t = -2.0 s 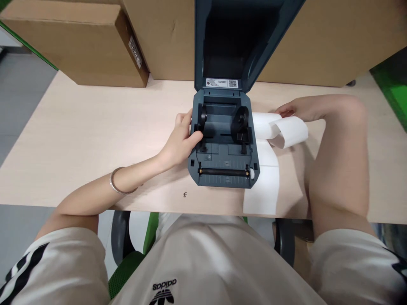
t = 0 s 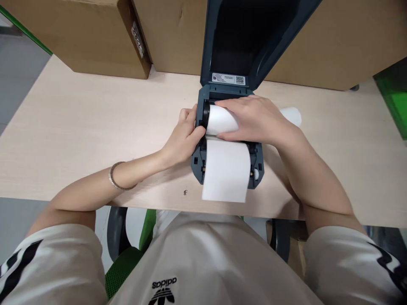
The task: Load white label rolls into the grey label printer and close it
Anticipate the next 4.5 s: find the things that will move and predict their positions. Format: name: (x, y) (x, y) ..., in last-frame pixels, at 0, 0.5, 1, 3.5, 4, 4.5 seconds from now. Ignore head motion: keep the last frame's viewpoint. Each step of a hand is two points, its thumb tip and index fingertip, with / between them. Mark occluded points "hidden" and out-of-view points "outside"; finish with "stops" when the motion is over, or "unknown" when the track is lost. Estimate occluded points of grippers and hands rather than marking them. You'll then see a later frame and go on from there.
grey label printer: (228, 134) (227, 133) (227, 133) (236, 131) (236, 130) (227, 132)
right hand: (220, 133)/(212, 107) (195, 163)/(204, 139) (189, 178)/(201, 134) (279, 171)/(246, 98) (264, 158)/(251, 86) (293, 41)/(280, 19)

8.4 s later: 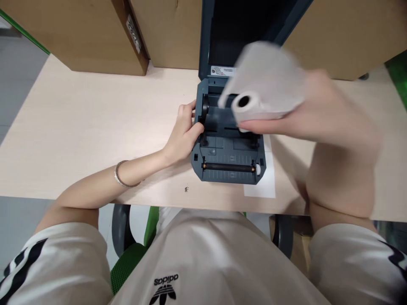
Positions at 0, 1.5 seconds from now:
small white label roll: (258, 102) (224, 128)
right hand: (234, 125)/(246, 114) (241, 180)/(247, 191)

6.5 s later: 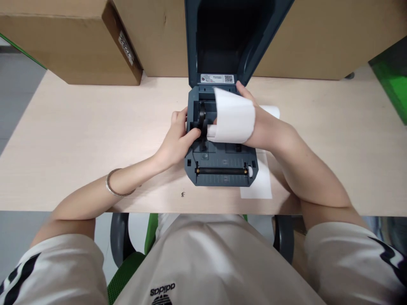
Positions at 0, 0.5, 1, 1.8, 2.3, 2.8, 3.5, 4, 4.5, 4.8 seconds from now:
large white label roll: (268, 113) (268, 113) (268, 113) (268, 113) (294, 117) (331, 124) (225, 108) (220, 116) stops
small white label roll: (223, 127) (232, 108) (303, 95) (279, 127) stops
right hand: (217, 112)/(218, 119) (231, 116)/(222, 106) (293, 105)/(286, 99) (270, 123)/(264, 115) unknown

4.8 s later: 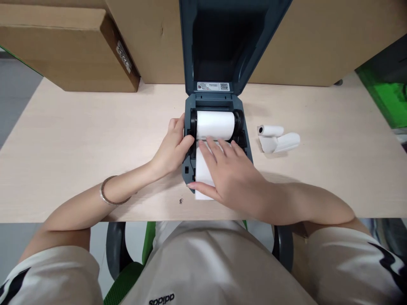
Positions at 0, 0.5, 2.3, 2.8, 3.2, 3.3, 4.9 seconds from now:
grey label printer: (217, 138) (216, 138) (217, 137) (227, 132) (223, 136) stops
left hand: (190, 136)/(195, 113) (188, 137)/(194, 112) (175, 115)/(203, 111) unknown
right hand: (185, 180)/(196, 141) (193, 179)/(199, 143) unknown

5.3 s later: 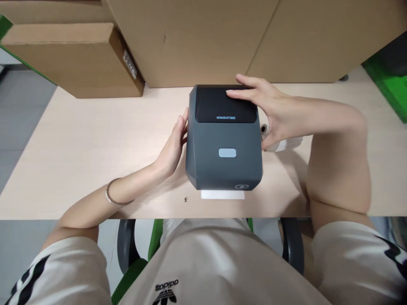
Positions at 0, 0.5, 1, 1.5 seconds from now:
grey label printer: (225, 138) (231, 130) (221, 138) (222, 139)
right hand: (250, 154)/(224, 93) (264, 143)/(236, 82) (262, 40)/(245, 62) (223, 116)/(223, 101)

